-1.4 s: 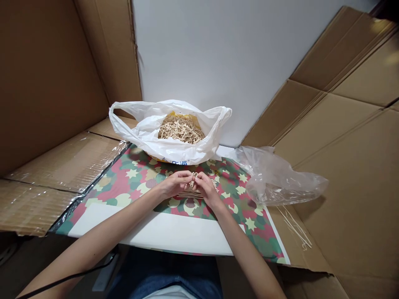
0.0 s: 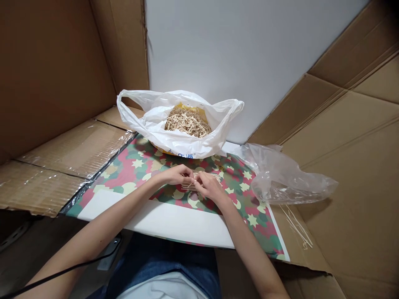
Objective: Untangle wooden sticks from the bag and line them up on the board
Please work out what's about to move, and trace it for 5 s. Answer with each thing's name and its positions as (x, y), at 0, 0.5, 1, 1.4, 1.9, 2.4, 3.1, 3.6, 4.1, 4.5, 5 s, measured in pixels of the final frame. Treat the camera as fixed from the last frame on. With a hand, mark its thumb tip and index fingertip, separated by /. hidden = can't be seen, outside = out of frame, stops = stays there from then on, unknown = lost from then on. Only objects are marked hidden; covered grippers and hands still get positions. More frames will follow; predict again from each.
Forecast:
thin beige bendable stick: (194, 179) (198, 174) (197, 176) (197, 175) (200, 176) (200, 180) (200, 179) (200, 170) (198, 168) (195, 173) (199, 180)
left hand: (195, 182)/(190, 185) (200, 175)/(197, 175) (199, 176)/(197, 178) (195, 177)/(195, 178) (197, 176)/(198, 175) (198, 182)/(196, 183) (197, 181)/(197, 182) (193, 169)/(193, 171) (198, 169)/(196, 171) (195, 165)/(195, 177) (199, 176)/(195, 181)
right hand: (195, 181)/(197, 184) (199, 176)/(202, 179) (201, 175)/(200, 177) (198, 177)/(200, 181) (202, 177)/(204, 181) (202, 180)/(205, 183) (201, 180)/(204, 183) (208, 172)/(210, 177) (203, 173)/(203, 175) (203, 179)/(205, 183) (204, 178)/(204, 182)

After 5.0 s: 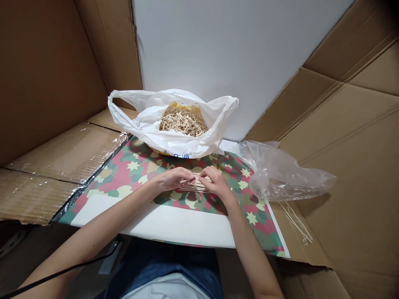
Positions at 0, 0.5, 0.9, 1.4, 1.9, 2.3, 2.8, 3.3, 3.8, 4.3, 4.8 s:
thin beige bendable stick: (196, 180) (194, 179) (194, 182) (198, 181) (197, 181) (193, 176) (197, 174) (196, 172) (195, 172) (196, 175) (191, 178)
left hand: (195, 177)/(192, 182) (197, 173)/(197, 173) (196, 168)/(195, 170) (197, 173)/(199, 171) (198, 172)/(197, 174) (191, 163)/(190, 164) (195, 171)/(193, 172) (195, 172)/(194, 173) (193, 172)/(193, 174) (196, 175)/(196, 177) (193, 183)/(188, 184)
right hand: (201, 178)/(202, 182) (198, 179)/(198, 182) (198, 173)/(197, 180) (198, 175)/(198, 178) (198, 175)/(198, 179) (195, 175)/(196, 179) (199, 174)/(199, 178) (199, 173)/(201, 178) (198, 175)/(198, 179) (198, 174)/(199, 179) (194, 180)/(193, 185)

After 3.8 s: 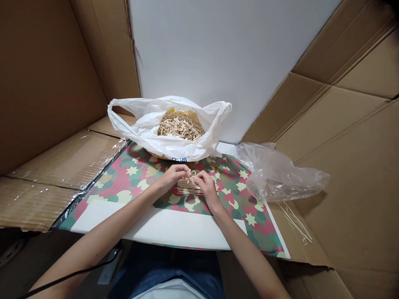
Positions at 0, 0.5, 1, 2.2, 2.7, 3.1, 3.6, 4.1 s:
thin beige bendable stick: (193, 175) (193, 178) (189, 181) (190, 183) (195, 179) stops
left hand: (190, 175)/(190, 177) (194, 178)/(193, 180) (191, 186)/(186, 187) (190, 185)/(188, 187) (195, 180)/(193, 180) (191, 175)/(190, 177) (195, 178)/(195, 178) (196, 182)/(194, 185)
right hand: (195, 178)/(196, 182) (196, 176)/(196, 181) (192, 183)/(192, 188) (189, 184)/(194, 187) (196, 178)/(198, 181) (197, 178)/(198, 181) (197, 176)/(199, 180) (196, 180)/(198, 185)

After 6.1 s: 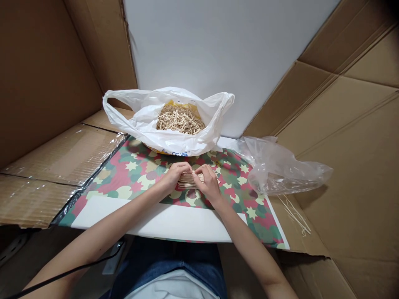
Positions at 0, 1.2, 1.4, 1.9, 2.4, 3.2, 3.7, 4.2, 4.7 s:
thin beige bendable stick: (193, 173) (196, 173) (196, 173) (196, 178) (196, 178) (196, 182) (197, 177) (200, 182) (198, 172)
left hand: (190, 171)/(190, 172) (195, 173)/(194, 173) (194, 168)/(194, 172) (195, 177)/(191, 182) (192, 180)/(188, 185) (196, 182)/(191, 187) (198, 177)/(195, 182) (197, 178)/(192, 181) (197, 174)/(196, 175)
right hand: (195, 174)/(195, 176) (198, 174)/(201, 178) (199, 175)/(201, 178) (198, 179)/(201, 185) (199, 183)/(203, 190) (196, 186)/(197, 186) (198, 180)/(200, 181) (201, 179)/(203, 184) (201, 174)/(200, 178)

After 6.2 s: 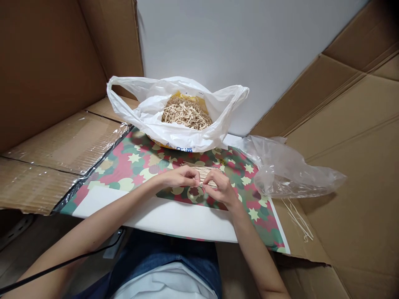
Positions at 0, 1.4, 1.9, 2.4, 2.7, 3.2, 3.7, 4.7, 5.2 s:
thin beige bendable stick: (201, 184) (201, 190) (201, 182) (200, 180) (201, 177) (211, 212) hidden hidden hidden
left hand: (201, 185)/(196, 188) (205, 181)/(195, 188) (201, 175)/(189, 181) (200, 173)/(189, 179) (198, 171)/(195, 175) (179, 194)/(191, 201) (159, 136)/(161, 138) (191, 175)/(189, 176) (190, 174)/(188, 175)
right hand: (205, 184)/(205, 187) (201, 187)/(198, 195) (204, 183)/(211, 194) (205, 182)/(211, 192) (207, 178)/(208, 187) (225, 164)/(219, 169) (219, 167)/(215, 166) (205, 178)/(203, 180) (203, 178)/(203, 177)

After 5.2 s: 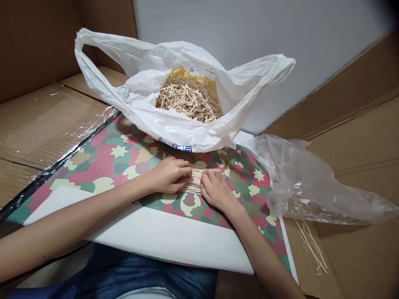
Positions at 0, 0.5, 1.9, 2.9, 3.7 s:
thin beige bendable stick: hidden hidden (190, 187) (187, 205) (193, 203)
left hand: (187, 179)/(184, 180) (189, 179)/(186, 180) (197, 179)/(196, 181) (200, 179)/(196, 183) (197, 182)/(199, 181)
right hand: (203, 184)/(202, 182) (201, 183)/(203, 183) (201, 191)/(199, 196) (193, 189)/(190, 192) (197, 189)/(194, 193)

